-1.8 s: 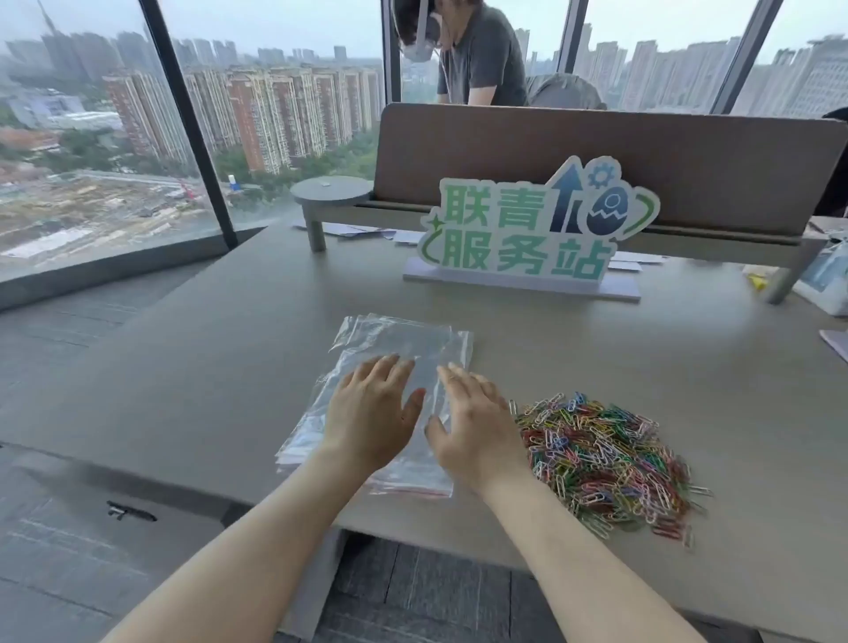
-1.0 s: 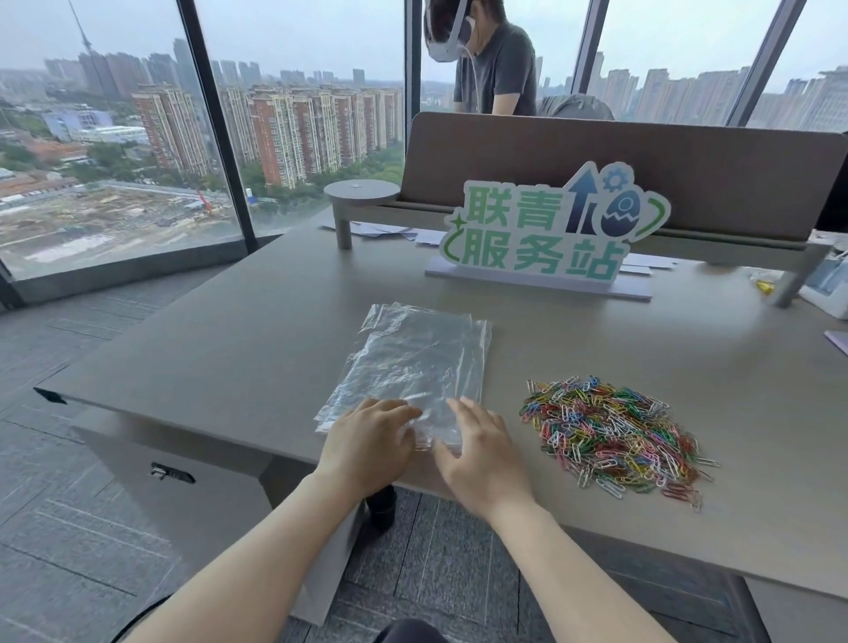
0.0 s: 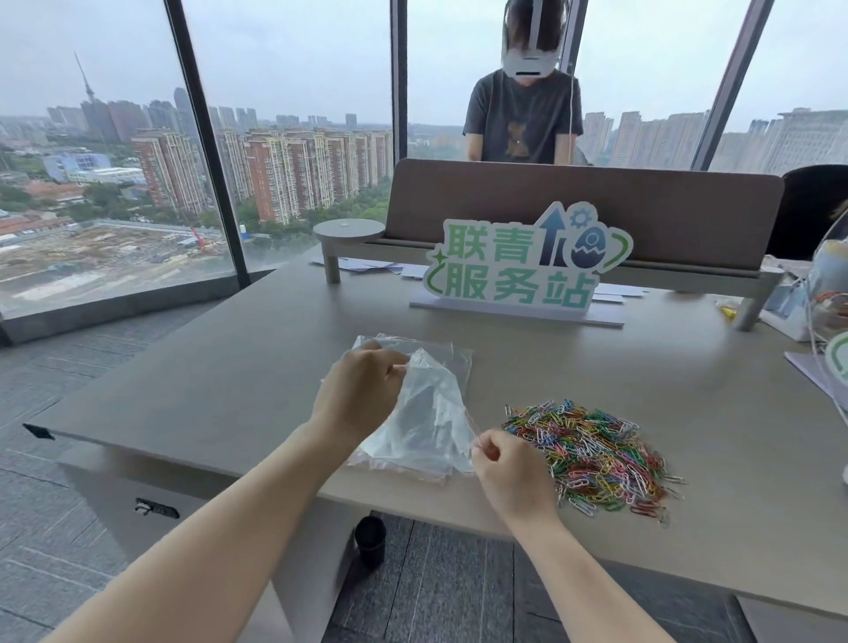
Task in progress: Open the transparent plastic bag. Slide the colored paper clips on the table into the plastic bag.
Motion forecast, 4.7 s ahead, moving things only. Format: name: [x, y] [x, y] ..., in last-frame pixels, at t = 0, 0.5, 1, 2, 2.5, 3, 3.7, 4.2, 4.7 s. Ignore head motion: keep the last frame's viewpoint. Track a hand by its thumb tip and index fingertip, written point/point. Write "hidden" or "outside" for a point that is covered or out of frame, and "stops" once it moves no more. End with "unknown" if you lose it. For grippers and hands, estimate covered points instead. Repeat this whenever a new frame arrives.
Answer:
transparent plastic bag: [417, 411] [416, 413] [355, 475] outside outside outside outside outside outside
left hand: [395, 363]/[406, 365] [373, 369]/[383, 382] [370, 404]/[411, 403] [425, 585]/[455, 587] [469, 627]/[478, 635] [504, 615]/[516, 633] [523, 607]/[530, 597] [526, 609]/[521, 601] [521, 587]/[515, 599]
right hand: [480, 449]/[476, 467] [509, 442]/[520, 440] [478, 439]/[488, 448] [494, 542]/[501, 551] [646, 508]/[624, 464] [616, 503]/[622, 463] [586, 506]/[592, 463] [546, 525]/[562, 480] [550, 556]/[545, 501]

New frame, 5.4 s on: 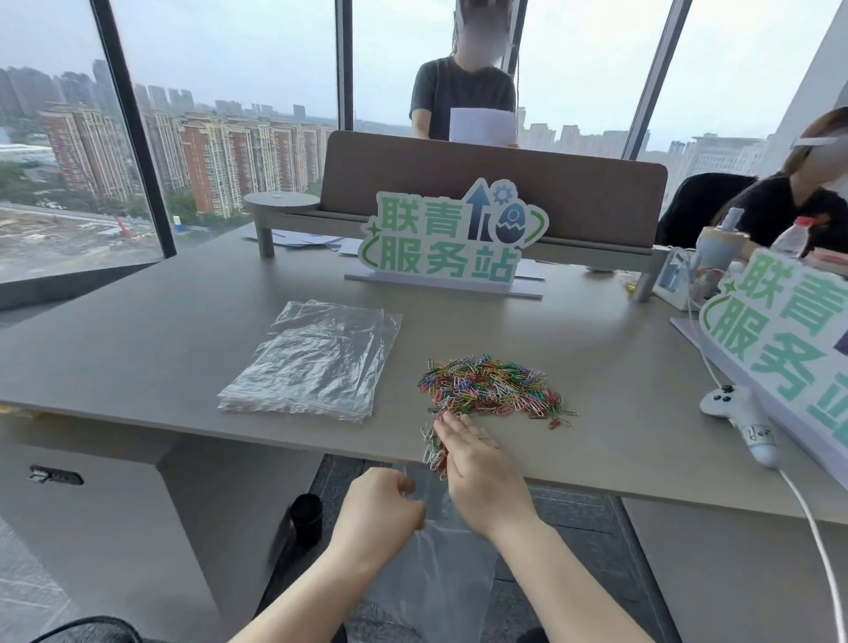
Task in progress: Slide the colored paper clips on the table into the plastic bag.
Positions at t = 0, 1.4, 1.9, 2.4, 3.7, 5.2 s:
transparent plastic bag: [437, 563] [419, 551] [426, 553] [420, 552] [423, 557] [416, 550]
left hand: [417, 510]/[416, 485] [396, 500]/[414, 480] [402, 507]/[416, 468] [402, 513]/[411, 464] [394, 504]/[406, 463] [393, 505]/[406, 468]
right hand: [455, 444]/[440, 406] [472, 462]/[454, 416] [450, 407]/[447, 377] [440, 433]/[435, 395] [464, 443]/[450, 399] [463, 458]/[452, 414]

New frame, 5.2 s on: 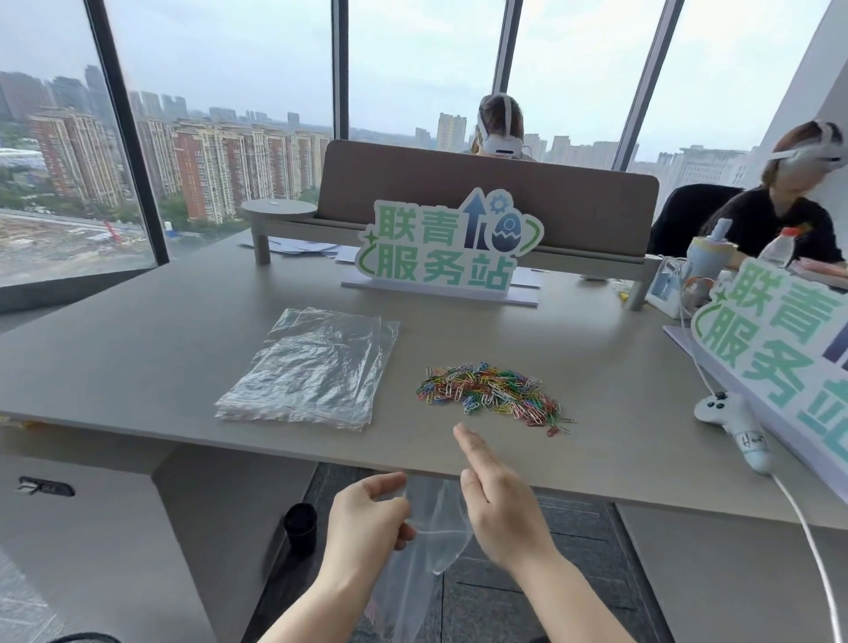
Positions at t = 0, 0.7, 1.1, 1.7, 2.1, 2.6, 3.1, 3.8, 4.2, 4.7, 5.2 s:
transparent plastic bag: [417, 559] [471, 554] [482, 561] [485, 563] [475, 580] [473, 559] [464, 567] [457, 567] [447, 567] [440, 576] [451, 562]
left hand: [394, 514]/[407, 477] [443, 523]/[455, 485] [455, 523]/[469, 484] [460, 523]/[470, 486] [454, 525]/[463, 486] [448, 522]/[461, 484] [440, 523]/[448, 482] [435, 523]/[445, 481] [429, 522]/[438, 478] [425, 522]/[436, 479] [426, 533]/[436, 487]
right hand: [464, 467]/[453, 422] [526, 414]/[534, 391] [500, 430]/[507, 401] [504, 447]/[503, 410] [484, 468]/[484, 426] [500, 439]/[473, 401] [488, 464]/[470, 423] [502, 457]/[477, 408] [471, 455]/[444, 424] [471, 506]/[434, 471] [483, 411]/[475, 379]

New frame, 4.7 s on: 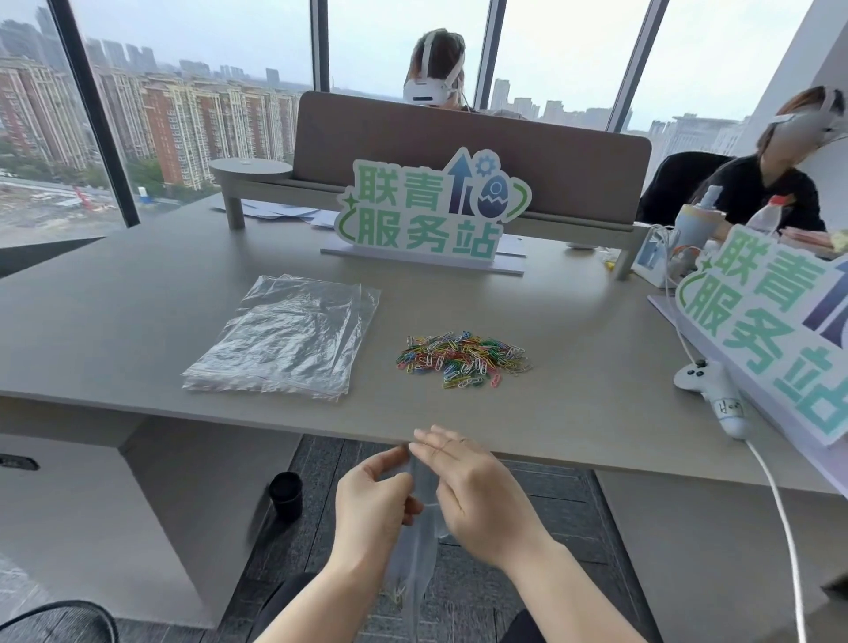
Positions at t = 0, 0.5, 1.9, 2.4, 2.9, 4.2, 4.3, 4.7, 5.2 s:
transparent plastic bag: [416, 544] [427, 530] [417, 539] [412, 553] [409, 534] [407, 532] [406, 527] [401, 516] [400, 527]
left hand: [402, 492]/[414, 449] [403, 502]/[413, 457] [396, 495]/[397, 449] [394, 495]/[391, 446] [383, 493]/[380, 446] stops
right hand: [448, 475]/[411, 441] [463, 380]/[457, 348] [448, 433]/[441, 388] [427, 464]/[423, 409] [423, 405]/[407, 373] [430, 395]/[421, 356] [413, 377]/[412, 346] [396, 359]/[400, 340] [402, 404]/[392, 378]

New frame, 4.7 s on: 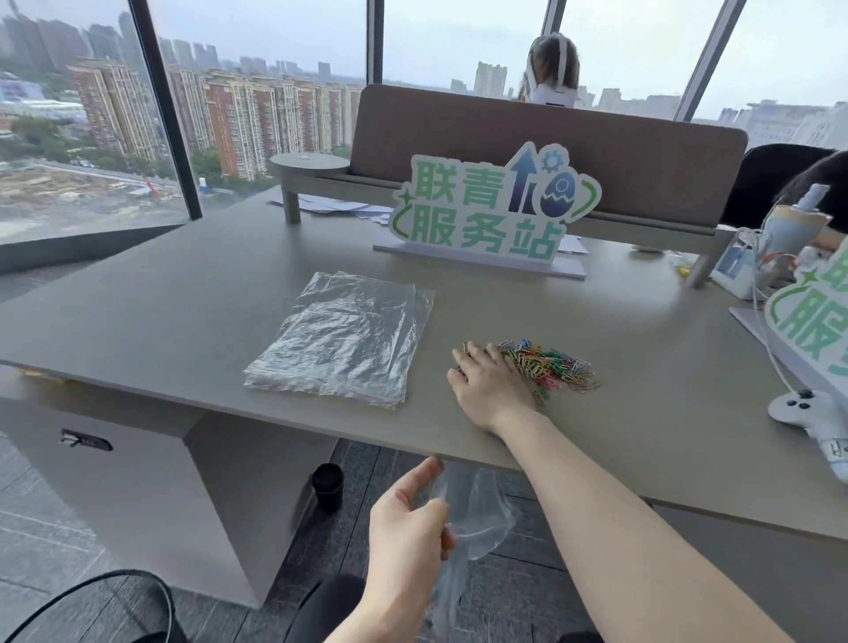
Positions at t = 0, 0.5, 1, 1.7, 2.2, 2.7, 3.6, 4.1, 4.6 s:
transparent plastic bag: [461, 541] [460, 553] [456, 556] [446, 563] [433, 569] [438, 557] [420, 554] [413, 572] [423, 563]
left hand: [437, 515]/[442, 456] [440, 520]/[442, 459] [433, 520]/[434, 459] [424, 515]/[422, 456] [418, 508]/[416, 452] [413, 513]/[417, 452] [400, 508]/[403, 451] stops
right hand: [454, 368]/[456, 346] [462, 418]/[451, 389] [479, 428]/[476, 388] [481, 462]/[477, 408] [462, 489]/[454, 436] [501, 420]/[492, 379] [433, 446]/[423, 408] [423, 484]/[406, 438] [461, 455]/[433, 414]

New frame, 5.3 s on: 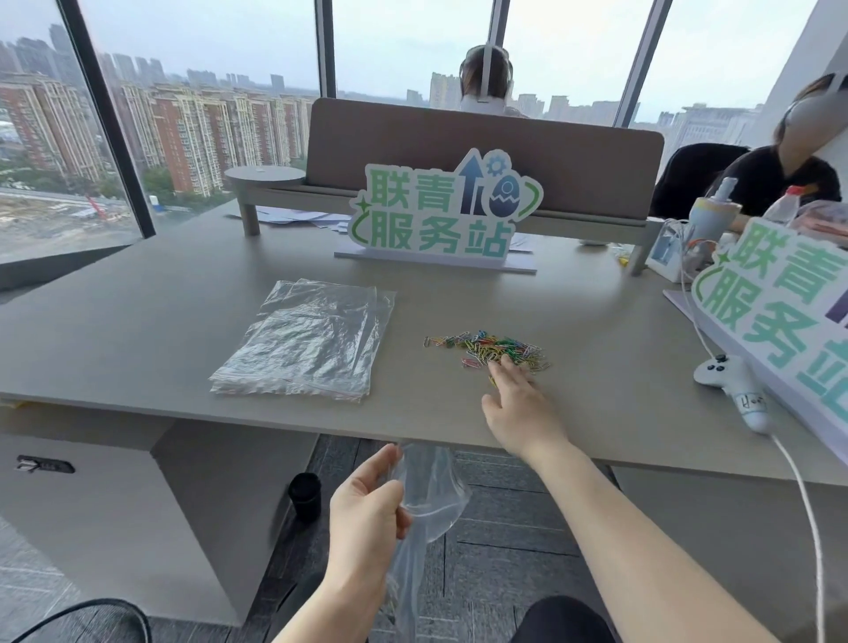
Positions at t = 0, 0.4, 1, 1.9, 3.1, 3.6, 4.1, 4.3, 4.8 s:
transparent plastic bag: [421, 530] [443, 531] [455, 531] [440, 534] [421, 541] [414, 548] [427, 538] [431, 537] [439, 528]
left hand: [394, 502]/[395, 448] [419, 502]/[421, 449] [431, 504]/[434, 447] [421, 502]/[421, 449] [402, 496]/[401, 444] [401, 497]/[400, 445] [403, 503]/[404, 448] [406, 502]/[409, 449] [416, 503]/[424, 445]
right hand: [489, 391]/[492, 356] [479, 373]/[489, 345] [467, 400]/[471, 368] [447, 421]/[453, 384] [424, 436]/[416, 398] [426, 461]/[409, 423] [477, 424]/[465, 389] [496, 393]/[499, 355] [491, 356]/[512, 337]

